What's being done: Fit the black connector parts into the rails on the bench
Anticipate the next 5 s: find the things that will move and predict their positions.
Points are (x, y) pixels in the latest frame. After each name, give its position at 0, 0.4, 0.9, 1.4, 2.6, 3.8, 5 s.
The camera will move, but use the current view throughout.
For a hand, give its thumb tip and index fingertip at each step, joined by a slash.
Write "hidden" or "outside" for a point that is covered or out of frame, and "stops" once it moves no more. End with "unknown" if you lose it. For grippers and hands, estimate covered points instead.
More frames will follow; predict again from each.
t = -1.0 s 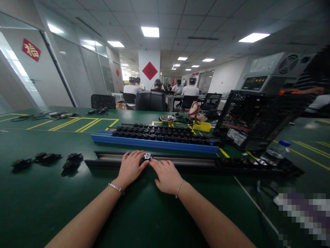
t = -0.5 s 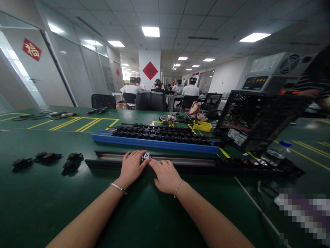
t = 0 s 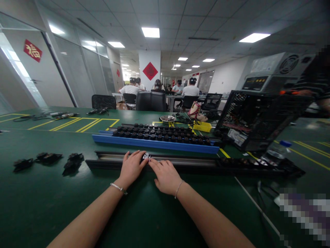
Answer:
black connector part: (146, 156) (145, 157) (143, 158) (138, 158) (128, 155) (111, 154) (100, 154)
left hand: (147, 159)/(146, 153) (146, 159)/(145, 150) (143, 158)/(142, 149) (140, 157)/(139, 149) (130, 155)/(130, 147) (115, 154)/(113, 146) (104, 153)/(101, 146)

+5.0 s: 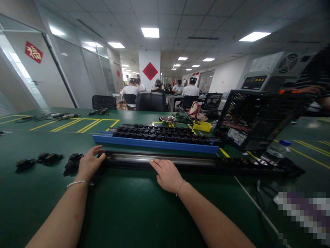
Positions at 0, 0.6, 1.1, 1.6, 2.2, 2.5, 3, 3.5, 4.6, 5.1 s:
black connector part: (101, 154) (97, 153) (88, 153) (81, 157) (76, 155) (72, 154) stops
black connector part: (220, 162) (220, 162) (220, 162) (220, 162) (220, 162) (220, 162) (222, 160) (221, 160) (209, 160) (205, 160)
left hand: (104, 153)/(101, 147) (101, 153)/(97, 147) (94, 151)/(89, 148) (85, 155)/(82, 153) (81, 148)/(77, 143) (139, 151)/(140, 144) (151, 160)/(152, 153) stops
right hand: (157, 175)/(150, 162) (158, 176)/(150, 162) (157, 176)/(150, 162) (157, 175)/(150, 162) (157, 175)/(150, 162) (159, 173)/(153, 162) (221, 158)/(227, 160) (221, 164)/(223, 164) (208, 162)/(212, 161) (204, 163)/(207, 163)

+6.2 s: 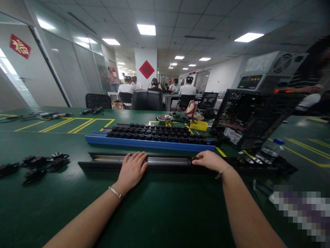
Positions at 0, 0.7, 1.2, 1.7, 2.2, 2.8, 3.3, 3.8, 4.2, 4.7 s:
black connector part: (194, 160) (188, 159) (183, 159) (179, 159) (177, 160) (175, 159) (171, 159) (166, 159) (162, 159) (160, 159)
right hand: (193, 163)/(197, 164) (188, 163)/(190, 163) (183, 163)/(185, 163) (180, 163)/(182, 163) (179, 163)/(181, 164) (178, 162)/(178, 162) (176, 160)/(172, 159) (169, 163)/(167, 160) (166, 167)/(164, 158) (165, 171)/(163, 157)

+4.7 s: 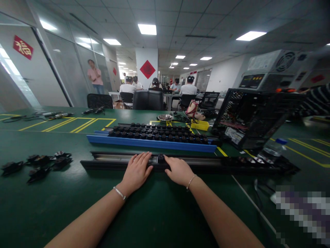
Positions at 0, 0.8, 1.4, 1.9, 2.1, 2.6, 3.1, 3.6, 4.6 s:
black connector part: (161, 158) (155, 159) (153, 157) (150, 157) (149, 157) (146, 157) (142, 156) (140, 156) (133, 153)
left hand: (151, 166)/(152, 154) (160, 173)/(163, 159) (156, 172)/(160, 157) (154, 171)/(156, 158) (154, 171)/(155, 157) (153, 169)/(152, 157) (149, 164)/(149, 156) (146, 163)/(146, 157) (138, 158)/(139, 153)
right hand: (166, 170)/(164, 156) (162, 170)/(159, 155) (162, 169)/(159, 156) (162, 170)/(158, 158) (161, 170)/(158, 158) (161, 170)/(158, 158) (161, 170)/(158, 158) (163, 171)/(160, 164) (163, 167)/(161, 161)

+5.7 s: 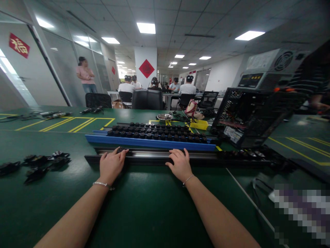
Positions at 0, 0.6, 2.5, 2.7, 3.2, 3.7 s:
black connector part: (121, 150) (117, 150) (100, 149) (99, 149) (96, 149) (94, 149)
left hand: (126, 153)/(128, 151) (121, 151)/(124, 150) (103, 149)/(106, 147) (103, 149)/(106, 147) (101, 149)/(104, 147) (99, 150)/(102, 148)

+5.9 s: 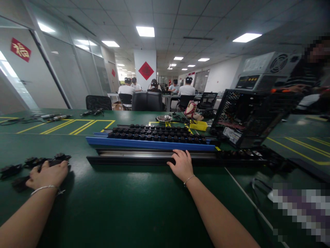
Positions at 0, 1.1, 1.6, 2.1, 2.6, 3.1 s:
right hand: (169, 161)/(171, 160) (196, 150)/(196, 147) (215, 155)/(213, 150) (217, 156)/(218, 148) (213, 155)/(220, 149) (210, 155)/(216, 148)

